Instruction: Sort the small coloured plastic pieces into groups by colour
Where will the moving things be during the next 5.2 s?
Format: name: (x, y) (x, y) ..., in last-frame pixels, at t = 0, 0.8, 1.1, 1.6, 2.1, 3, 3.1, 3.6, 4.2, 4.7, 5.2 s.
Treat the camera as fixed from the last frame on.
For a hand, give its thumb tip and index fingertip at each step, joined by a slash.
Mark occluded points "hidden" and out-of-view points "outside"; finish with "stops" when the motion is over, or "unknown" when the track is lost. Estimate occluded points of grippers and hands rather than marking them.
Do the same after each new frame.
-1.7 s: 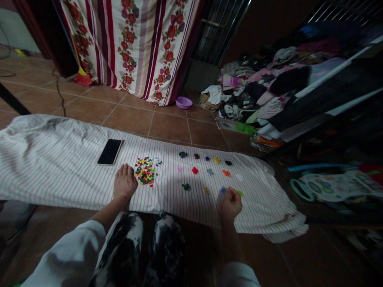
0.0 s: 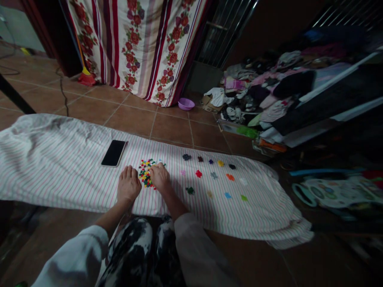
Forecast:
small brown plastic piece: hidden hidden hidden (151, 167) (157, 166) (196, 161) (199, 160) (202, 160) (201, 161) hidden hidden
right hand: (151, 169)/(150, 171) (151, 171)/(149, 170) (149, 169)/(149, 170) (150, 169)/(151, 170) (158, 170)/(156, 167) (198, 163)/(194, 160) (201, 163)/(199, 160) (204, 161)/(201, 159) (204, 161)/(201, 159) (171, 168)/(168, 167) (149, 172)/(147, 171)

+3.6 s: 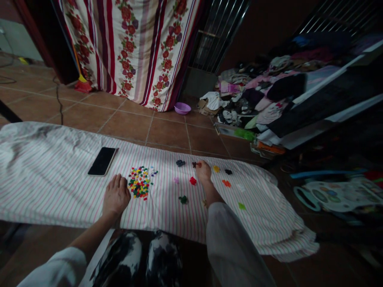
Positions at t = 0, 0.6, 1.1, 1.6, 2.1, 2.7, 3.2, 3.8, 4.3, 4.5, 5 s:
small beige plastic piece: hidden hidden hidden hidden hidden hidden hidden (137, 178) (142, 178) (147, 180) (168, 184)
right hand: (198, 166)/(196, 164) (198, 167)/(195, 165) (163, 175)/(159, 174) (139, 181)/(137, 180) (137, 180)/(135, 179) (136, 181)/(135, 179) (138, 179)/(136, 180) (140, 178)/(138, 179) (143, 182)/(141, 180) (149, 183)/(146, 182) (170, 188)/(167, 185)

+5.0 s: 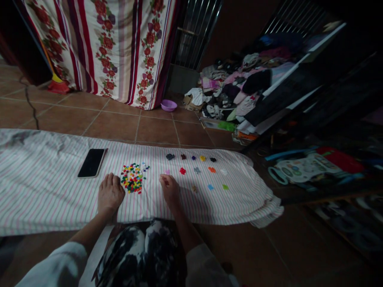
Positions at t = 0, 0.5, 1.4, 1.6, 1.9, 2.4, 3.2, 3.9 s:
small beige plastic piece: (160, 176) (189, 183) (195, 187) (194, 186) stops
right hand: (162, 179)/(159, 177) (191, 185)/(189, 182) (198, 190)/(196, 187) (197, 189)/(195, 186) (198, 188)/(196, 185) (197, 188)/(195, 185) (193, 189)/(195, 185) (192, 189)/(192, 184)

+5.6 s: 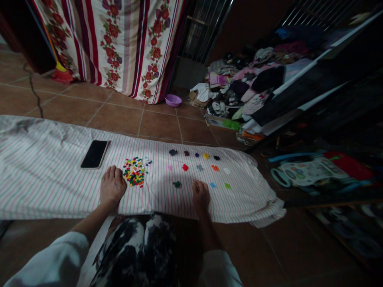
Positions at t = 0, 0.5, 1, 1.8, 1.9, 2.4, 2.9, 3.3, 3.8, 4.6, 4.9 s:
right hand: (195, 184)/(194, 182) (199, 184)/(200, 182) (181, 181)/(178, 176) (134, 169)/(129, 164) (133, 168)/(128, 163) (132, 168)/(131, 166) (131, 167)/(131, 166) (133, 167)/(132, 166) (131, 167)/(131, 165) (133, 167)/(130, 165) (134, 167)/(130, 165)

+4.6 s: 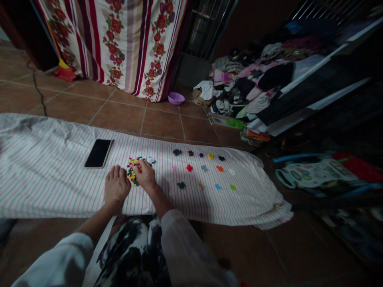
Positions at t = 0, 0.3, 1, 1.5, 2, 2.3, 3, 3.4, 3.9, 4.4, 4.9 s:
small brown plastic piece: (135, 165) (135, 165) (151, 161) (165, 158) (181, 156) (189, 155) (195, 155) (193, 154) (193, 154) (193, 154) hidden
right hand: (137, 167)/(134, 165) (138, 167)/(134, 165) (153, 165)/(149, 161) (165, 161)/(163, 158) (182, 158)/(181, 155) (190, 158)/(189, 155) (196, 156)/(194, 153) stops

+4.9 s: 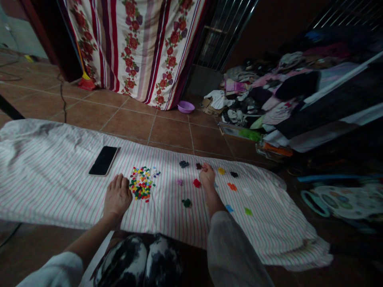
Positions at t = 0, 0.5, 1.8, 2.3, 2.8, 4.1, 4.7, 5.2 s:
small beige plastic piece: hidden hidden hidden hidden hidden (159, 186) (205, 200) (205, 201)
right hand: (205, 170)/(203, 164) (204, 170)/(201, 164) (155, 177)/(149, 176) (142, 174)/(141, 176) (140, 173)/(140, 174) (161, 188)/(158, 190) (207, 202)/(203, 199) (208, 206)/(204, 201)

